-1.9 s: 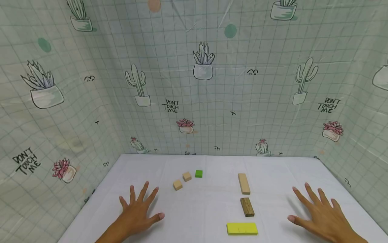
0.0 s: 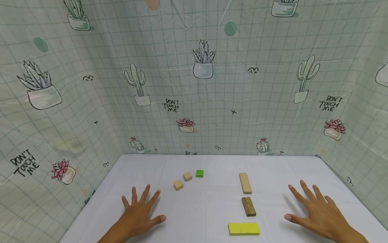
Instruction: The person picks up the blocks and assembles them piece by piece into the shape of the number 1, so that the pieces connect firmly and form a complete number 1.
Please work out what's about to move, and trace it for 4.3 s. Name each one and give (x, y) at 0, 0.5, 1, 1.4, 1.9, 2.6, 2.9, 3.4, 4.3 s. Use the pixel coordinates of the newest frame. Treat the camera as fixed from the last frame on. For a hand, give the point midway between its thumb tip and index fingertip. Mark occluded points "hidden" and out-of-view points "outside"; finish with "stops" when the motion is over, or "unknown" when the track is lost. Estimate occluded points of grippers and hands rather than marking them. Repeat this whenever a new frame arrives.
left hand: (165, 202) (171, 205) (175, 210) (179, 213) (188, 217) (206, 222) (212, 222) (221, 223) (230, 228)
right hand: (287, 198) (280, 198) (275, 200) (271, 200) (266, 201) (259, 202) (257, 201) (253, 203) (249, 205)

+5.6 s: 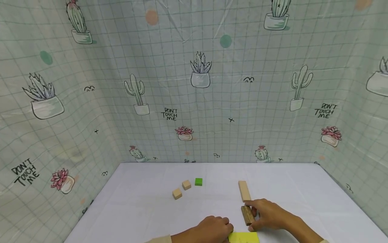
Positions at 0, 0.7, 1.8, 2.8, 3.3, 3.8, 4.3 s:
yellow rectangular block: (244, 238) (239, 237) (231, 236) (223, 236) (220, 235) stops
left hand: (231, 236) (228, 235) (218, 235) (212, 238) (210, 238) (208, 238) (208, 236)

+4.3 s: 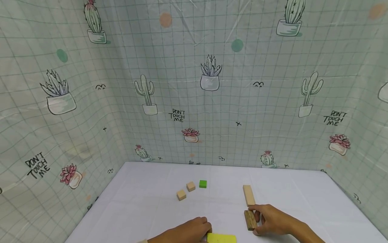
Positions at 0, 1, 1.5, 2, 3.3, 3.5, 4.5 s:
dark brown wooden block: (250, 220) (250, 219) (248, 220) (247, 220) (242, 221) (242, 221) (239, 221)

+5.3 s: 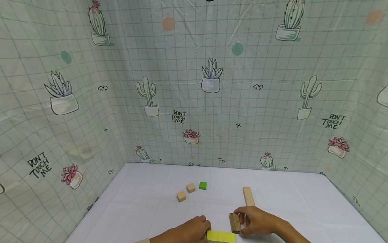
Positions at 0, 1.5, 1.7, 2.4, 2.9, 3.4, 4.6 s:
dark brown wooden block: (235, 223) (231, 222) (231, 222) (230, 221) (229, 221) (226, 220) (222, 221)
right hand: (238, 222) (233, 220) (233, 220) (232, 220) (231, 218) (228, 218) (224, 218)

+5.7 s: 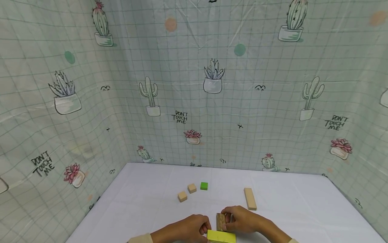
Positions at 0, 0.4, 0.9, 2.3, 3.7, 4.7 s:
right hand: (223, 220) (224, 221) (223, 221) (235, 204) (255, 196) (253, 197)

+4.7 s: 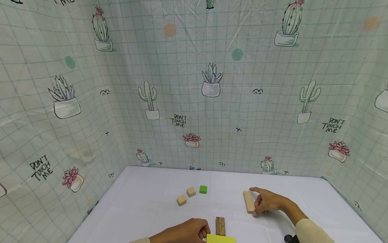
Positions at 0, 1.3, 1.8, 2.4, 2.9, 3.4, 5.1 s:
long light wooden block: (249, 202) (249, 202) (248, 202) (249, 202) (249, 203) (246, 204) (235, 206)
right hand: (252, 200) (252, 201) (252, 201) (252, 201) (252, 200) (249, 201) (238, 203)

